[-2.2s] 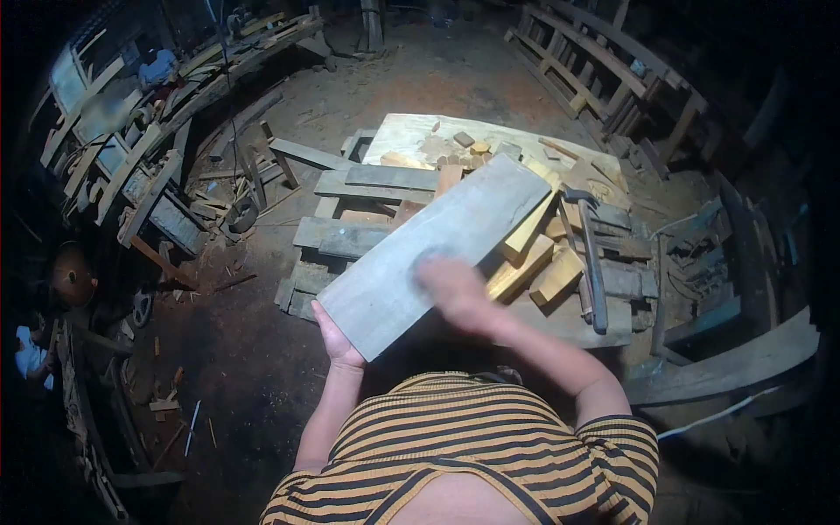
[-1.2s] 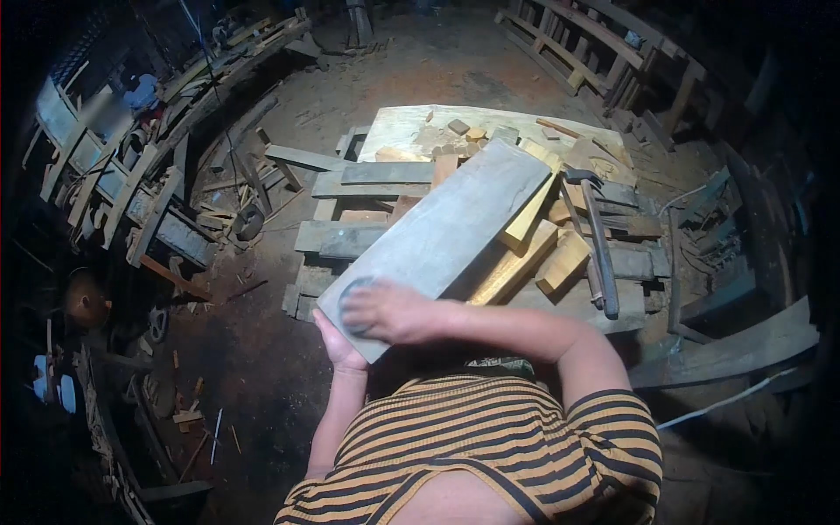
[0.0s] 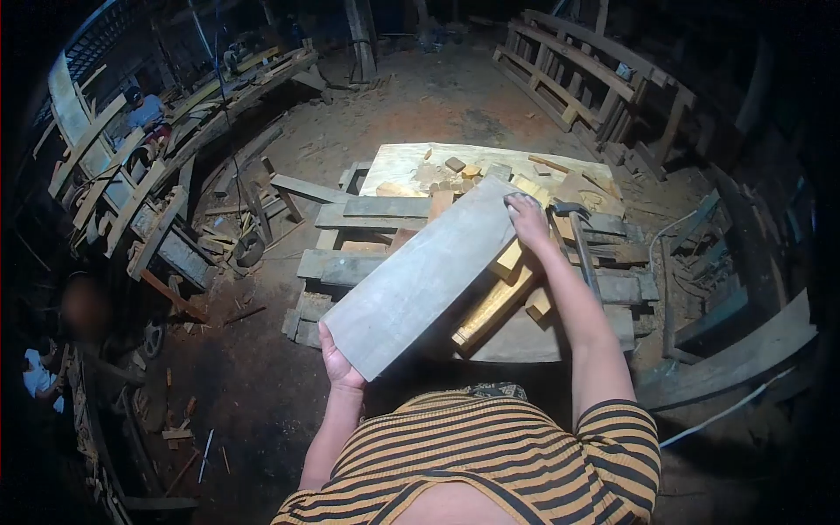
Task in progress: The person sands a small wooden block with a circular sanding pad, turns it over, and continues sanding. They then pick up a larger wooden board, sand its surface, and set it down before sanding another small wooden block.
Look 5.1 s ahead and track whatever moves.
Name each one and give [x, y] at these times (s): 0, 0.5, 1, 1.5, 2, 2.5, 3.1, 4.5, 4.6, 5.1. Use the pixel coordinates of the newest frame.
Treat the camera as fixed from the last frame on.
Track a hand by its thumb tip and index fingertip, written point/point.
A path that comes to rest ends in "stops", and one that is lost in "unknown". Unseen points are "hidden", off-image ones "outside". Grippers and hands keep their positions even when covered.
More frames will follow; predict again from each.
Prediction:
gray rectangular wooden board: [427, 273] [437, 274] [433, 272] [431, 276] [414, 282] [400, 293] [428, 276] [463, 252] [478, 274] [470, 291]
dark circular sanding pad: [518, 203] [401, 355] [515, 222] [414, 255] [475, 192] [412, 256] [387, 347] [576, 213] [587, 228] [575, 261]
left hand: [319, 324]/[352, 305] [318, 325]/[349, 307] [317, 325]/[348, 307] [313, 327]/[349, 305] [311, 327]/[346, 302] [310, 327]/[345, 305] [323, 323]/[356, 304] [371, 327]/[379, 296] [385, 340]/[402, 317] [391, 359]/[405, 347]
right hand: [509, 208]/[506, 196] [414, 383]/[388, 368] [505, 231]/[505, 218] [412, 267]/[403, 261] [465, 191]/[466, 184] [419, 269]/[406, 260] [396, 374]/[375, 355] [587, 202]/[575, 195] [600, 216]/[588, 210] [578, 242]/[575, 237]

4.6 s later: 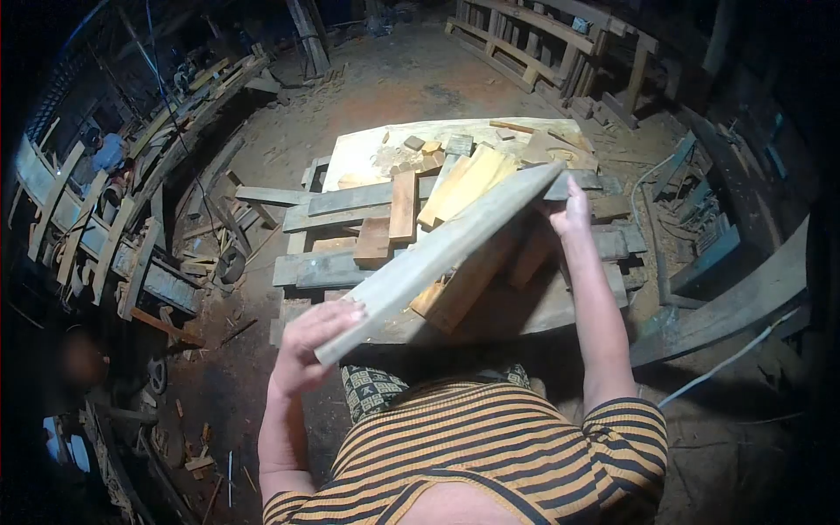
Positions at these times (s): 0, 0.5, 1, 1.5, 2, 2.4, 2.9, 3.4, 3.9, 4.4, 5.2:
gray rectangular wooden board: [444, 256] [441, 273] [433, 268] [433, 267] [430, 268] [433, 265] [422, 269] [431, 265] [429, 266] [435, 265] [440, 258]
dark circular sanding pad: [558, 188] [551, 223] [544, 219] [558, 223] [520, 207] [381, 328] [511, 174] [345, 327] [525, 191] [399, 323] [376, 323]
left hand: [352, 343]/[362, 317] [368, 359]/[378, 344] [360, 351]/[303, 315] [316, 318]/[336, 302] [310, 317]/[333, 299] [311, 316]/[336, 297] [308, 315]/[335, 296] [300, 327]/[331, 305] [316, 319]/[333, 301] [319, 318]/[341, 300] [312, 315]/[335, 297]
right hand: [569, 173]/[556, 168] [550, 203]/[547, 199] [537, 202]/[540, 196] [558, 208]/[556, 206] [516, 217]/[514, 201] [390, 352]/[373, 335] [494, 176]/[494, 167] [351, 352]/[336, 338] [516, 200]/[518, 191] [407, 352]/[386, 335] [364, 347]/[362, 336]

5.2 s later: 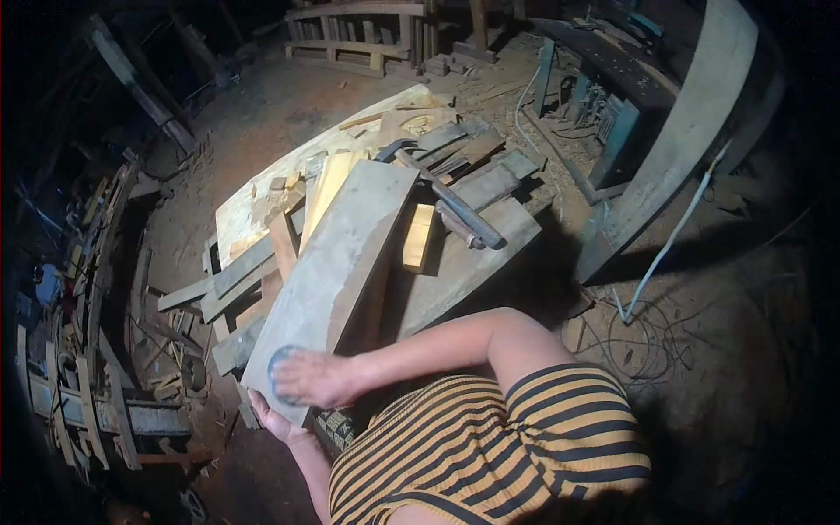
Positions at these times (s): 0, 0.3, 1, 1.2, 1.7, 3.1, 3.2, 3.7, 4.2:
gray rectangular wooden board: [329, 283] [327, 283] [330, 282] [327, 284] [329, 285] [325, 286] [324, 291] [322, 295] [319, 300]
dark circular sanding pad: [290, 374] [330, 215] [277, 377] [315, 238] [312, 330] [358, 202] [376, 170] [284, 273] [317, 226]
right hand: [291, 400]/[286, 391] [324, 225]/[321, 225] [281, 395]/[279, 390] [307, 253]/[304, 252] [314, 354]/[310, 349] [358, 215]/[346, 211] [370, 183]/[366, 173] [287, 288]/[277, 279] [320, 234]/[308, 227]

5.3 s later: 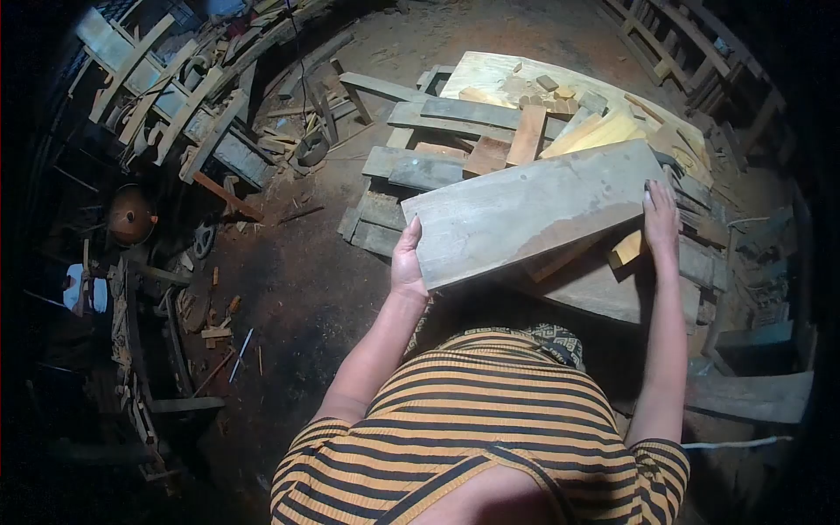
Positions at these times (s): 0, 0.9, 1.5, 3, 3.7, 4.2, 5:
dark circular sanding pad: [655, 196] [649, 164] [563, 161] [480, 254] [482, 197] [642, 158] [665, 189]
right hand: [645, 197]/[650, 181] [639, 163]/[644, 152] [559, 174]/[554, 155] [476, 284]/[465, 253] [473, 209]/[470, 198] [634, 161]/[636, 150] [656, 194]/[659, 181]

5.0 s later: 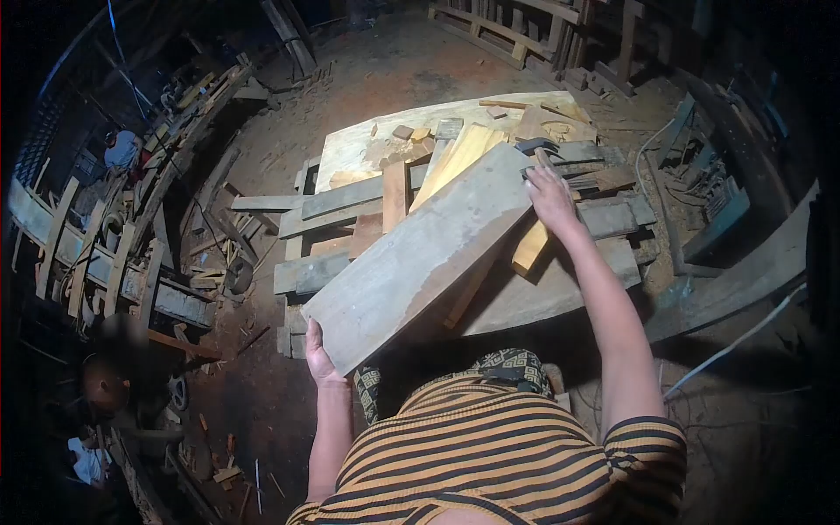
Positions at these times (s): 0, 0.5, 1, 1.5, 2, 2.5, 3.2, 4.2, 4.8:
dark circular sanding pad: [537, 176] [376, 351] [510, 169] [402, 240] [468, 171] [467, 170] [466, 169] [500, 191] [399, 332]
left hand: [310, 320]/[327, 303] [312, 322]/[332, 305] [310, 322]/[328, 306] [310, 324]/[330, 306] [240, 352]/[316, 280] [143, 441]/[303, 429] [307, 336]/[307, 327] [322, 338]/[338, 318] [319, 340]/[337, 319]
right hand: [529, 185]/[529, 171] [385, 374]/[365, 358] [502, 176]/[500, 165] [395, 256]/[390, 250] [464, 185]/[463, 164] unknown

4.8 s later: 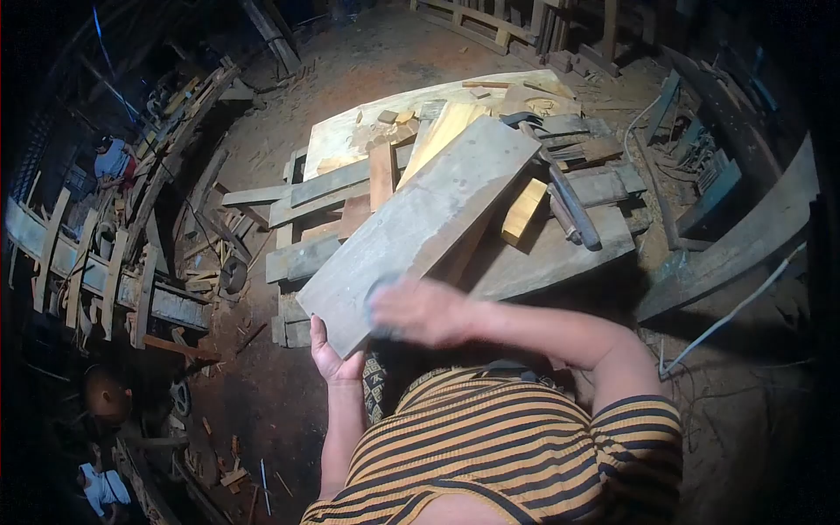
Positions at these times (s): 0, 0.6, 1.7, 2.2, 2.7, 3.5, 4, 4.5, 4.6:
dark circular sanding pad: [390, 303] [399, 205] [358, 326] [517, 140] [375, 307] [337, 294] [490, 124] [356, 333] [375, 325]
right hand: [397, 330]/[380, 318] [389, 222]/[380, 217] [364, 355]/[345, 339] [506, 152]/[503, 140] [376, 342]/[362, 323] [330, 311]/[322, 298] [476, 133]/[475, 122] [364, 362]/[339, 343] [389, 350]/[361, 337]

